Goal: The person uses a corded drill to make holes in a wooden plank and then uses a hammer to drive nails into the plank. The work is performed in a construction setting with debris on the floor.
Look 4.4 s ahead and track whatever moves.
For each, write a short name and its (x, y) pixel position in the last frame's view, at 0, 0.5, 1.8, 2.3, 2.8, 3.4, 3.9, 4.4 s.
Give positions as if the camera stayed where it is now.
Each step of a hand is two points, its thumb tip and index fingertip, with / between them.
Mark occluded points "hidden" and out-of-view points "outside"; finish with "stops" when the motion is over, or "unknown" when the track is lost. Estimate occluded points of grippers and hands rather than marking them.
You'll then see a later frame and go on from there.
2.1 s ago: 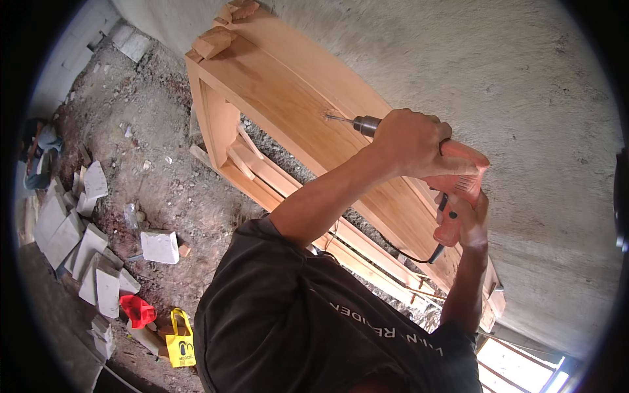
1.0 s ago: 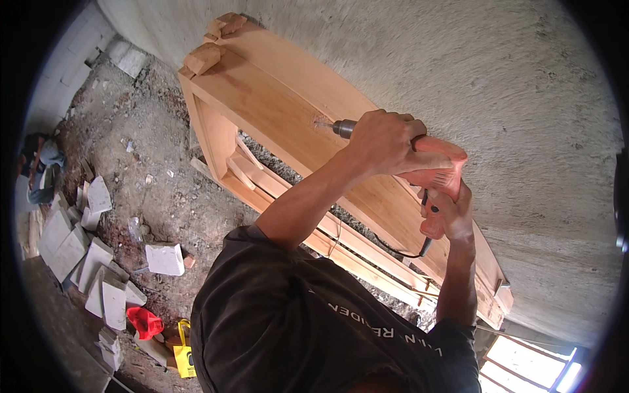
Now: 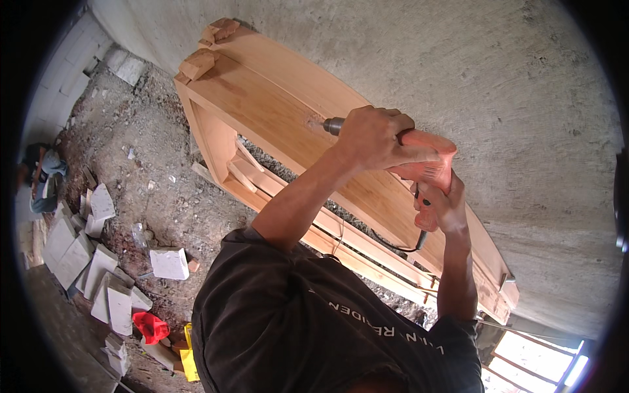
orange corded drill: (415, 159) (408, 153) (427, 140) (424, 95) (424, 89) (423, 100) (428, 165) (421, 194)
left hand: (423, 156)/(403, 132) (420, 149)/(402, 126) (447, 127)/(411, 104) (437, 72)/(400, 71) (444, 70)/(400, 66) (438, 80)/(400, 84) (457, 166)/(412, 137) (433, 205)/(409, 167)
right hand: (423, 185)/(423, 173) (417, 179)/(418, 168) (457, 174)/(451, 151) (454, 116)/(448, 99) (459, 112)/(451, 91) (455, 129)/(450, 106) (447, 198)/(442, 177) (428, 227)/(426, 210)

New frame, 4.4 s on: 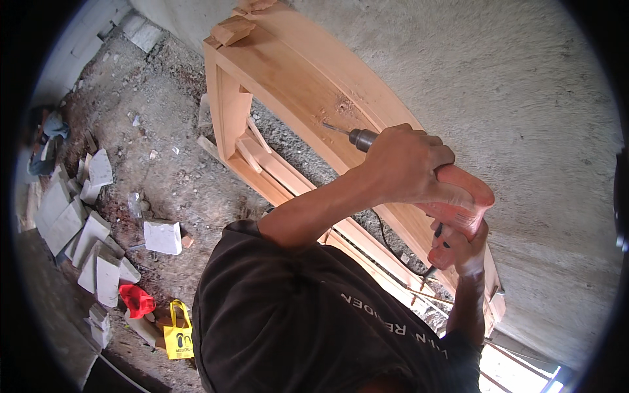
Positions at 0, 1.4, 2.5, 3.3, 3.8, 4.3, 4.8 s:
orange corded drill: (445, 194) (427, 181) (475, 210) (428, 285) (415, 275) (413, 271) (437, 228)
left hand: (457, 206)/(438, 166) (429, 191)/(420, 148) (488, 226)/(475, 187) (426, 314)/(445, 274) (414, 300)/(428, 262) (415, 289)/(428, 252) (446, 225)/(452, 195)
right hand: (447, 227)/(446, 210) (428, 209)/(432, 189) (478, 240)/(481, 217) (410, 307)/(412, 295) (396, 300)/(401, 283) (394, 297)/(402, 277) (422, 258)/(427, 242)

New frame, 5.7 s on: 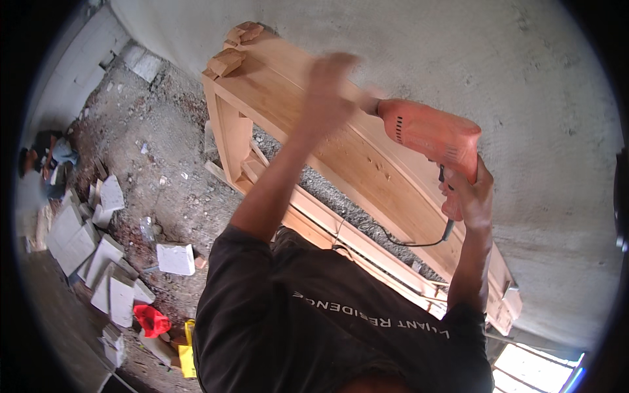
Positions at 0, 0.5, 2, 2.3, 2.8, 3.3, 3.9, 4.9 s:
orange corded drill: (436, 137) (449, 146) (446, 127) (446, 119) (436, 120) (432, 120) (425, 116) (422, 114)
left hand: (373, 92)/(360, 61) (465, 162)/(444, 131) (466, 131)/(439, 110) (467, 119)/(437, 102) (460, 117)/(432, 102) (448, 118)/(426, 97) (444, 113)/(421, 97) (441, 111)/(417, 95)
right hand: (450, 169)/(451, 157) (455, 178)/(455, 158) (458, 155)/(460, 139) (457, 148)/(454, 137) (446, 147)/(444, 136) (440, 146)/(440, 132) (435, 142)/(435, 127) (432, 140)/(431, 128)

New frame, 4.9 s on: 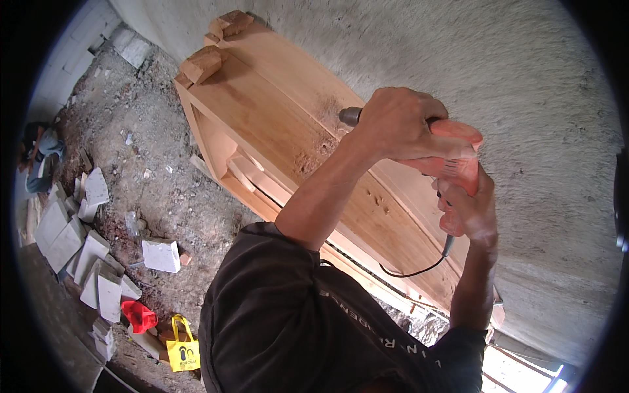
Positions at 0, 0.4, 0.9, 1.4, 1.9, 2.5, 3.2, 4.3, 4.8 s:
orange corded drill: (439, 150) (486, 154) (472, 125) (465, 111) (464, 111) (466, 114) (463, 122) (449, 137) (444, 134)
left hand: (464, 155)/(436, 125) (504, 164)/(477, 131) (507, 130)/(472, 102) (501, 106)/(464, 91) (500, 105)/(462, 92) (500, 111)/(463, 94) (493, 123)/(460, 107) (466, 139)/(450, 113) (458, 130)/(446, 116)
right hand: (445, 182)/(445, 165) (490, 190)/(487, 174) (486, 156)/(484, 150) (478, 141)/(476, 135) (477, 140)/(476, 134) (480, 143)/(478, 138) (472, 153)/(469, 146) (453, 168)/(454, 155) (448, 163)/(449, 152)

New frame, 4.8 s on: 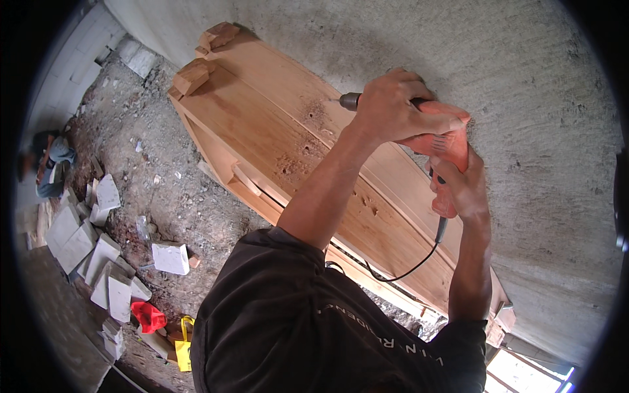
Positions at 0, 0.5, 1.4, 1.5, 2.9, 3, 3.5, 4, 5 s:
orange corded drill: (429, 129) (426, 128) (469, 147) (491, 170) (512, 329) (511, 333) (513, 320) (517, 313) (518, 297)
left hand: (444, 123)/(431, 109) (443, 125)/(423, 101) (425, 81)/(413, 68) (411, 71)/(401, 64) (432, 265)/(427, 249) (432, 266)/(428, 250) (435, 267)/(433, 251) (442, 243)/(438, 231) (448, 248)/(442, 235)
right hand: (435, 159)/(438, 147) (432, 157)/(435, 145) (482, 184)/(481, 172) (505, 212)/(505, 197) (504, 351)/(510, 341) (503, 353)/(510, 343) (508, 337)/(511, 331) (509, 326)/(512, 318) (517, 314)/(518, 306)

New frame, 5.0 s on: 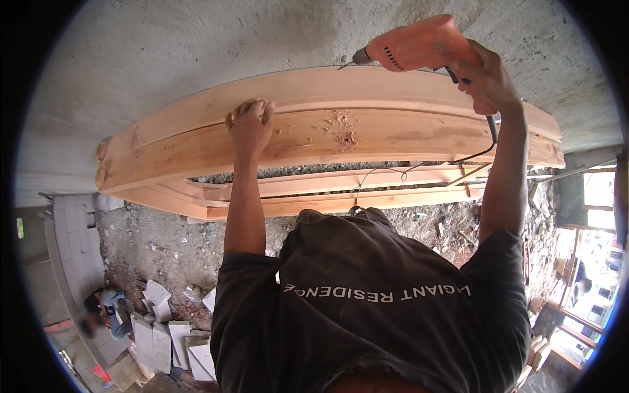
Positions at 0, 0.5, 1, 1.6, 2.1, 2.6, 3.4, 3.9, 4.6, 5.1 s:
orange corded drill: (423, 47) (425, 45) (427, 42) (426, 42) (424, 42) (419, 42) (414, 46) (409, 47) (406, 47) (406, 42)
left hand: (273, 105)/(264, 103) (438, 56)/(405, 19) (441, 52)/(409, 25) (444, 60)/(410, 27) (439, 53)/(406, 28) (436, 55)/(402, 29) (430, 59)/(397, 33) (424, 59)/(390, 34) (418, 58)/(386, 34) (425, 54)/(391, 33)
right hand: (454, 64)/(452, 58) (457, 62)/(454, 51) (454, 59)/(452, 50) (451, 59)/(449, 52) (453, 64)/(444, 59) (446, 63)/(439, 58) (440, 67)/(435, 62) (434, 67)/(429, 61) (431, 65)/(427, 62) (433, 60)/(429, 55)

